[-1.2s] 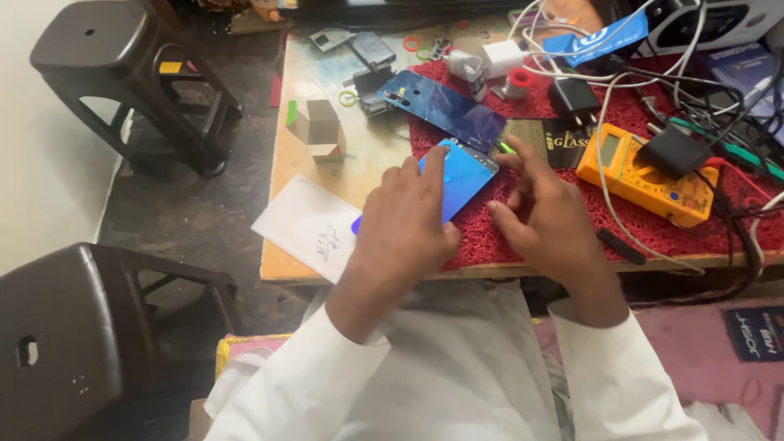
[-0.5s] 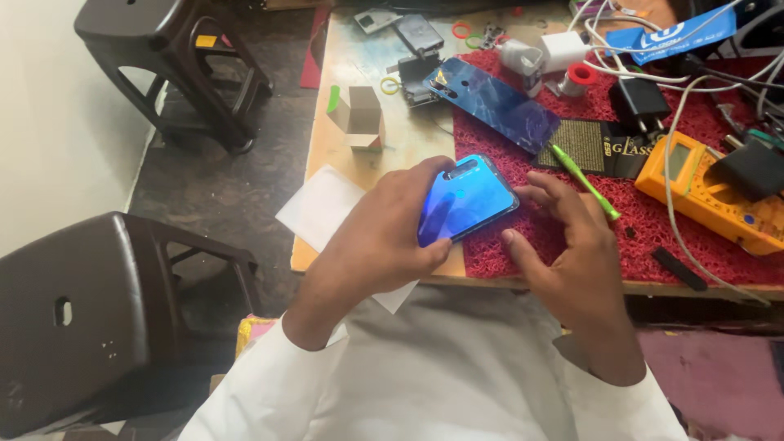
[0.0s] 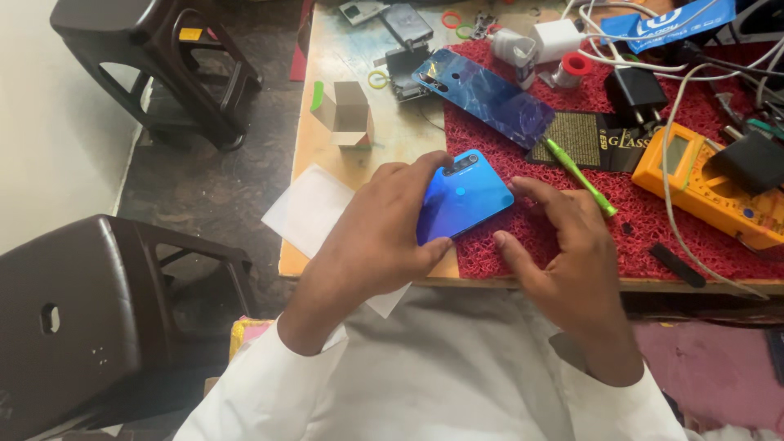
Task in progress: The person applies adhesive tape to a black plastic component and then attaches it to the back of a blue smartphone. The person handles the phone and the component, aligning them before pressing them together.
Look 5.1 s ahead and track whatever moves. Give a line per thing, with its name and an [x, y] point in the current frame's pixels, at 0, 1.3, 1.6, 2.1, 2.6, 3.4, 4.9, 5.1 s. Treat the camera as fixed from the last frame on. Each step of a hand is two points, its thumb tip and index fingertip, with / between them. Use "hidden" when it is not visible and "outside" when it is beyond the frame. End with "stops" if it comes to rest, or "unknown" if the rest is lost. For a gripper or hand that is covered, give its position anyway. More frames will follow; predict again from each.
glossy blue phone back cover: [446, 205] [449, 176] [450, 176] [449, 174] [447, 174] [450, 173] [460, 163] [457, 161]
left hand: [446, 245]/[448, 159] [440, 205]/[446, 175] [444, 203]/[449, 172] [441, 202]/[448, 171] [437, 202]/[447, 172] [438, 192]/[451, 172] [442, 175]/[461, 167] [441, 172]/[461, 167]
right hand: [503, 237]/[520, 183] [488, 234]/[495, 184] [484, 230]/[490, 187] [487, 232]/[486, 185] [481, 233]/[482, 187] [470, 239]/[484, 182] [481, 185]/[495, 166] [473, 181]/[486, 162]

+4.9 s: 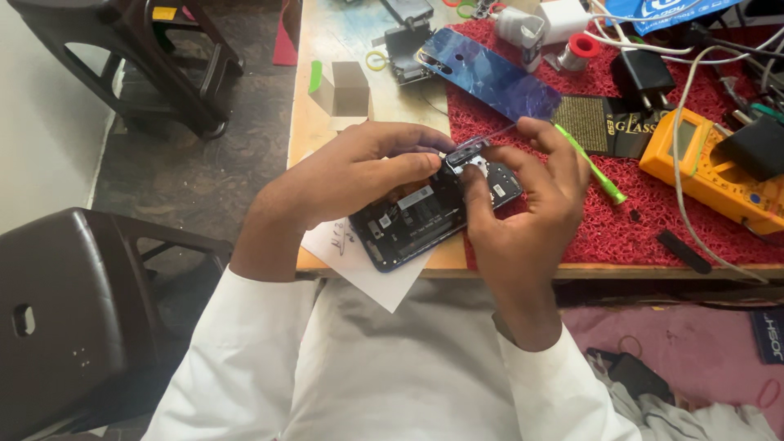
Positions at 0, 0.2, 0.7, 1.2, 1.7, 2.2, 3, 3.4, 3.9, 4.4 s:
left hand: [433, 164]/[452, 156] [432, 160]/[452, 156] [432, 165]/[450, 155] [432, 165]/[448, 154] [432, 162]/[447, 149] [432, 160]/[445, 149] [427, 153]/[446, 140] [433, 173]/[445, 149] [443, 178]/[447, 149] [441, 170]/[446, 145]
right hand: [472, 174]/[487, 154] [464, 170]/[477, 150] [468, 165]/[478, 159] [466, 166]/[480, 168] [472, 159]/[494, 161] [468, 148]/[491, 152] [472, 157]/[475, 144] [482, 178]/[484, 173] [480, 175]/[486, 174] [481, 170]/[478, 148]

